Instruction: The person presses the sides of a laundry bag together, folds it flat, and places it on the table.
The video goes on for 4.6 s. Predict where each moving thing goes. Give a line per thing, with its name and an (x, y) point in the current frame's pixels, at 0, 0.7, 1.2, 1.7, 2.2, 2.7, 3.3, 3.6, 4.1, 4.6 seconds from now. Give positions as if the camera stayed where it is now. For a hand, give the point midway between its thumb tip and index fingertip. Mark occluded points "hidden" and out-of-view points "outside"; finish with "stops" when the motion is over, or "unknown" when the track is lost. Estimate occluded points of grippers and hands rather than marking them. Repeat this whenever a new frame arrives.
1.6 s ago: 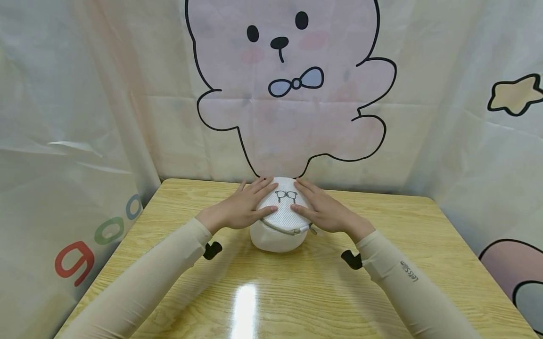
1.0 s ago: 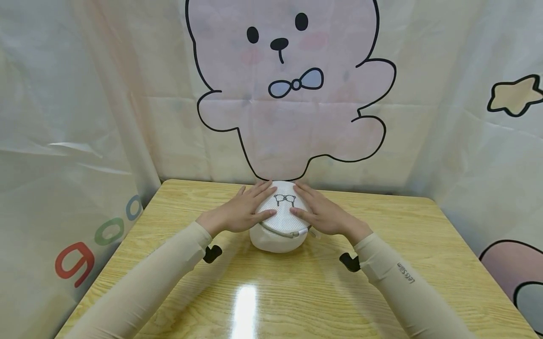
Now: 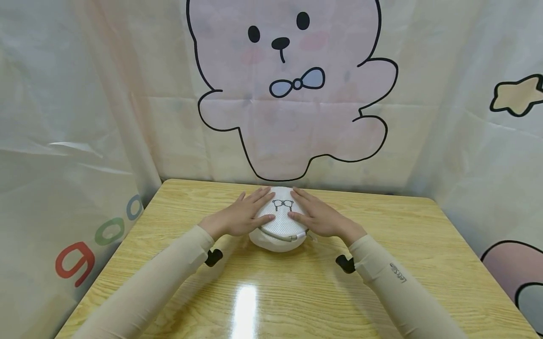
white round mesh laundry bag: (281, 219) (280, 221) (280, 223) (280, 224) (279, 226) (279, 227) (279, 228) stops

